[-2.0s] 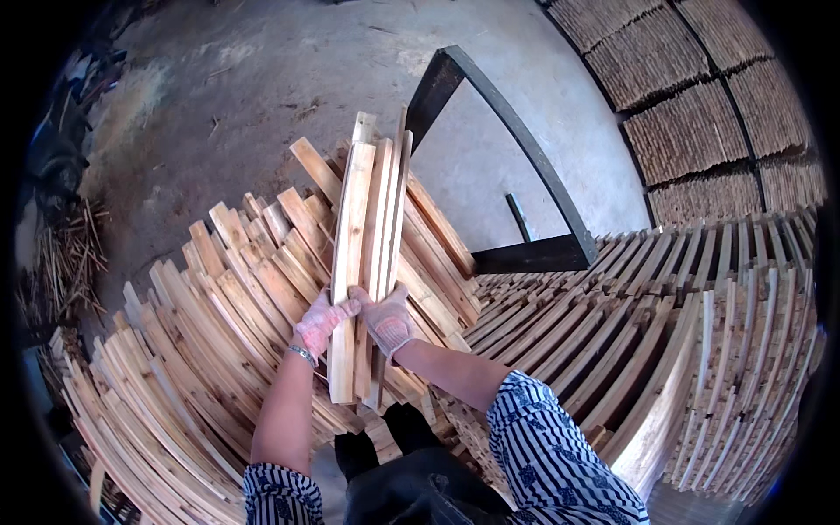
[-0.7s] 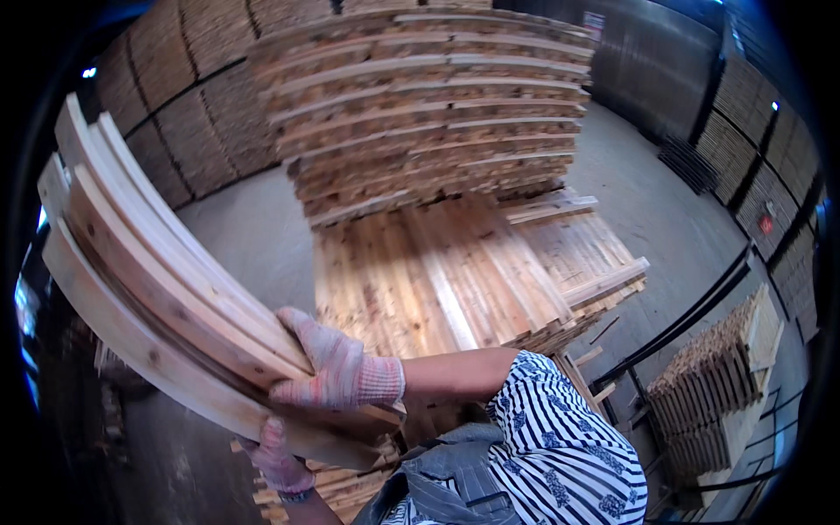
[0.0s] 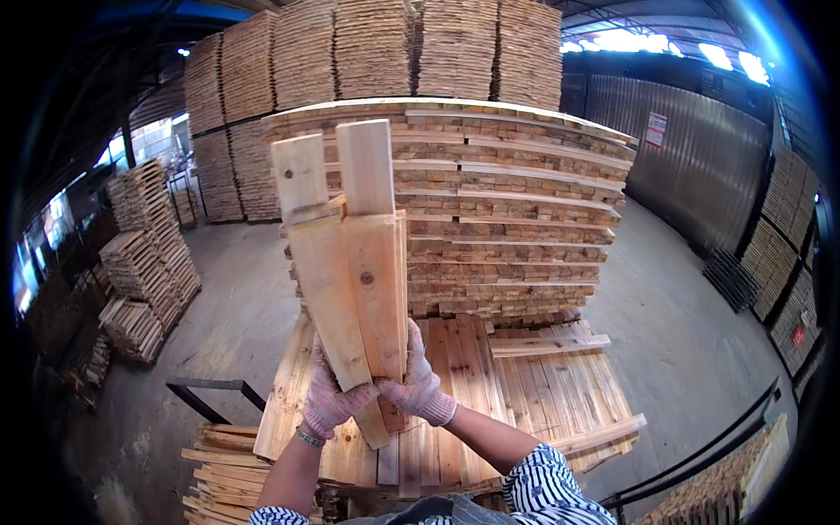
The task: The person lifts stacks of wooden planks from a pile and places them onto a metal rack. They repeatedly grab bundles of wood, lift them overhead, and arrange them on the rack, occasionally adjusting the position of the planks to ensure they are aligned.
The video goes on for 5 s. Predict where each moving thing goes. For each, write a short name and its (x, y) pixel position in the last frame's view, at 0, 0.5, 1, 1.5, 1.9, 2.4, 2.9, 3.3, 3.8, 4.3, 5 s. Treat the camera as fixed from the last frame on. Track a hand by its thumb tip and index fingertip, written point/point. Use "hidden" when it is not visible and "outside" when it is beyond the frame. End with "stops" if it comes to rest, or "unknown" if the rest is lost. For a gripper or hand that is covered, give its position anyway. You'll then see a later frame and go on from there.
bundle of wooden planks: (357, 282) (377, 280) (382, 297) (376, 302) (375, 297) (376, 299) (378, 299) (374, 305) (367, 295) (379, 309) (401, 372)
pale wooden slat: hidden hidden (470, 371) (457, 375) (447, 386) (448, 383) (481, 412) stops
left hand: (378, 389)/(335, 330) (373, 288)/(358, 278) (382, 293)/(359, 284) (385, 289)/(364, 279) (378, 290)/(360, 278) (380, 289)/(361, 279) (381, 289)/(360, 278) (380, 287)/(362, 277) (375, 295)/(351, 283) (366, 299)/(375, 295) (405, 348)/(410, 351)
right hand: (371, 383)/(410, 313) (379, 298)/(420, 283) (456, 360)/(448, 362) (440, 390)/(472, 357) (518, 389)/(539, 370) (431, 392)/(454, 360) (460, 415)/(472, 392) (472, 394)/(478, 377) (496, 382)/(510, 368) (395, 312)/(399, 310) (509, 416)/(528, 394)

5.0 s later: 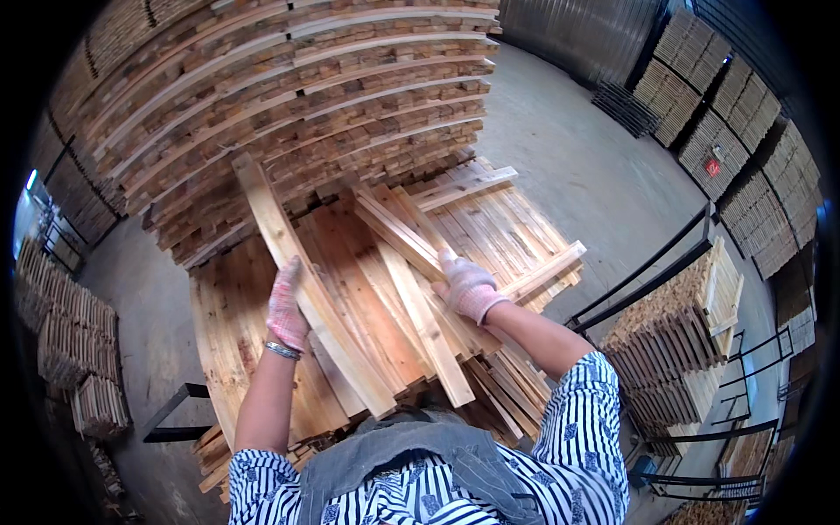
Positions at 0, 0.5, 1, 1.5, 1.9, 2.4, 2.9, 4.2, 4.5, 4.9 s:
bundle of wooden planks: (304, 286) (303, 285) (314, 273) (342, 297) (314, 293) hidden hidden hidden hidden hidden
pale wooden slat: hidden hidden hidden hidden hidden (344, 326) (338, 323) (274, 306) stops
pale wooden slat: (413, 302) (413, 302) (413, 302) (413, 302) (413, 302) (413, 302) (413, 302) (274, 273) (245, 341) (197, 393)
left hand: (296, 259)/(304, 259) (294, 260)/(298, 262) (311, 253)/(302, 253) (302, 272)/(305, 265) (305, 278)/(292, 262) (385, 264)/(357, 240) (351, 310)/(315, 289) (334, 431)/(328, 405) (320, 481)/(315, 466) (332, 478)/(333, 469)
right hand: (439, 283)/(450, 252) (438, 256)/(450, 241) (441, 256)/(460, 227) (343, 309)/(338, 273) (395, 302)/(401, 239) (469, 256)/(480, 207) (475, 250)/(481, 216) (334, 271)/(302, 261) (257, 332)/(245, 312) (228, 425)/(239, 419)

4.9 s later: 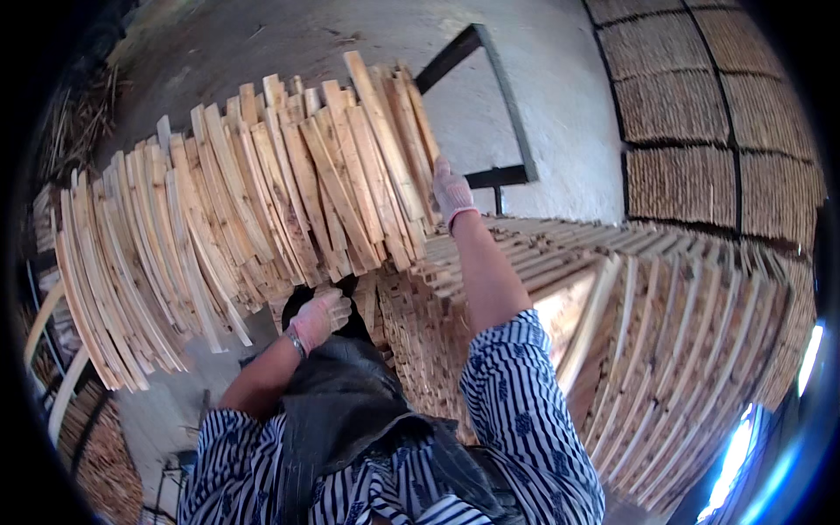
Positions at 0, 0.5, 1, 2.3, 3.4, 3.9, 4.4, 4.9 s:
bundle of wooden planks: (367, 164) (367, 164) (360, 163) (357, 153) (359, 195) (495, 220) (698, 408) (645, 469)
left hand: (331, 295)/(341, 295) (353, 259)/(350, 256) (340, 239)/(341, 232) (335, 204)/(329, 199) (279, 284)/(281, 271) (350, 277)/(352, 255) (647, 422)/(664, 386) (595, 469)/(626, 436)
right hand: (438, 170)/(434, 182) (435, 221)/(433, 233) (413, 221)/(405, 240) (356, 179)/(378, 184) (364, 267)/(374, 216) (464, 407)/(516, 304) (612, 505)/(657, 474) (602, 471)/(631, 466)

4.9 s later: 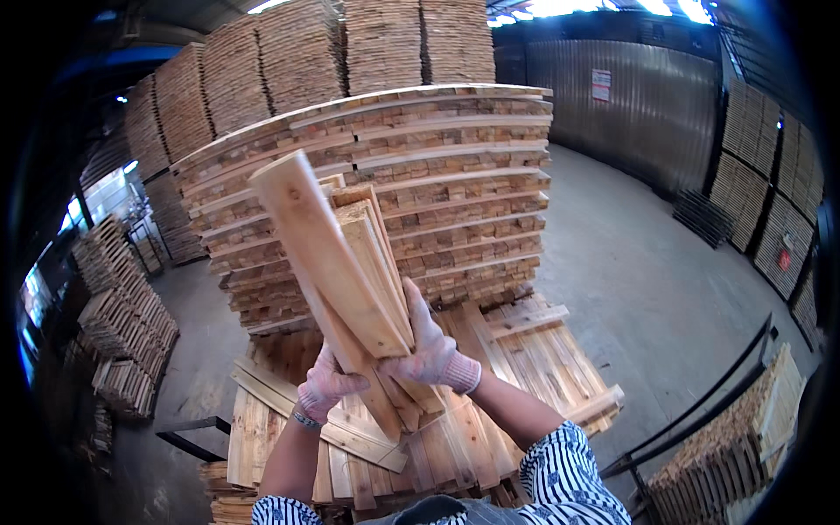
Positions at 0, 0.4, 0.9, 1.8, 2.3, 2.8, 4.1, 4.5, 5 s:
bundle of wooden planks: (357, 289) (368, 280) (383, 313) (379, 312) (373, 307) (372, 312) (396, 362) (392, 394) (388, 399)
left hand: (372, 381)/(355, 323) (372, 295)/(360, 276) (350, 299)/(355, 299) (350, 294)/(347, 295) (341, 299)/(332, 299) (347, 299)/(334, 302) (405, 349)/(407, 351) (394, 370)/(400, 379) (390, 371)/(397, 382)
right hand: (378, 366)/(410, 281) (382, 307)/(417, 262) (475, 350)/(513, 327) (467, 402)/(490, 367) (528, 343)/(525, 337) (519, 354)/(519, 336) (487, 375)/(502, 348) (509, 405)/(517, 384) (567, 363)/(571, 351)

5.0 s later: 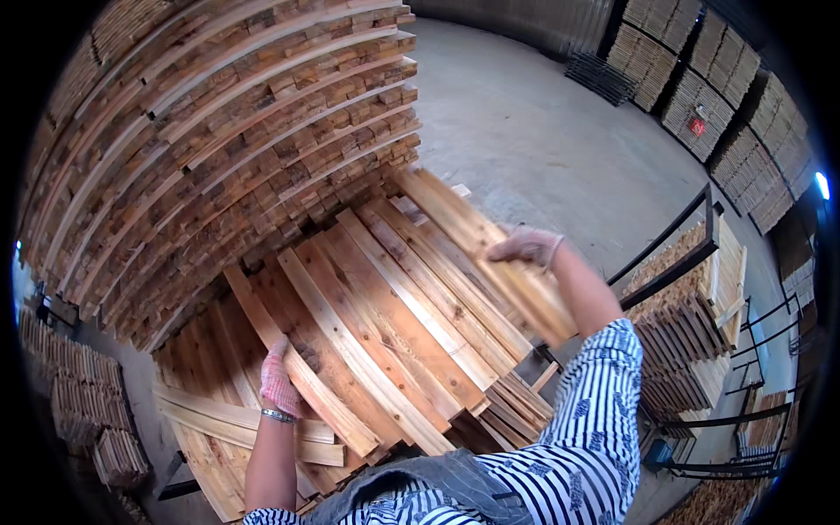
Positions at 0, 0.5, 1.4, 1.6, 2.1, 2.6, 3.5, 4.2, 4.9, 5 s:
bundle of wooden planks: (295, 367) (291, 367) (335, 339) (393, 286) (488, 252) hidden hidden hidden hidden hidden
bundle of wooden planks: hidden hidden hidden hidden hidden hidden (289, 511) (298, 522) (326, 517) (334, 522)
left hand: (282, 335)/(296, 342) (277, 332)/(292, 339) (303, 301)/(326, 300) (344, 306)/(347, 293) (321, 405)/(301, 382) (329, 415)/(313, 394) outside outside outside outside
right hand: (483, 257)/(483, 236) (458, 261)/(457, 234) (378, 303)/(378, 281) (395, 302)/(396, 271) (478, 242)/(488, 233) (391, 267)/(388, 250) (295, 470)/(312, 471) outside/(298, 508) outside/(318, 520) outside/(314, 521)

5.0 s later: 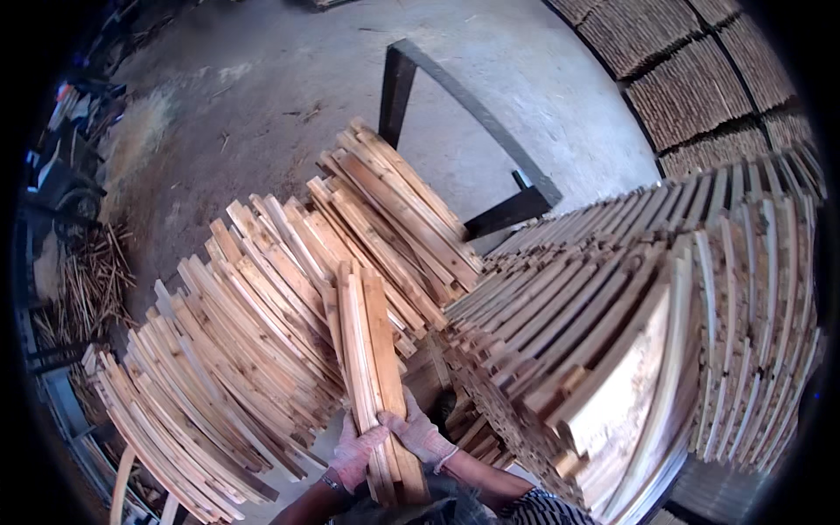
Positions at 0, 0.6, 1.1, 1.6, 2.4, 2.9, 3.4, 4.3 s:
bundle of wooden planks: (374, 381) (383, 193) (785, 330) (722, 404) (600, 390) (598, 365) (596, 358) (612, 399)
left hand: (385, 427)/(365, 404) (474, 507)/(455, 427) outside/(730, 473) (687, 509)/(713, 480) (677, 424)/(667, 420) (677, 418)/(658, 412) (678, 417)/(658, 416) (671, 448)/(666, 439)
right hand: (379, 411)/(400, 385) (480, 523)/(548, 440) unknown

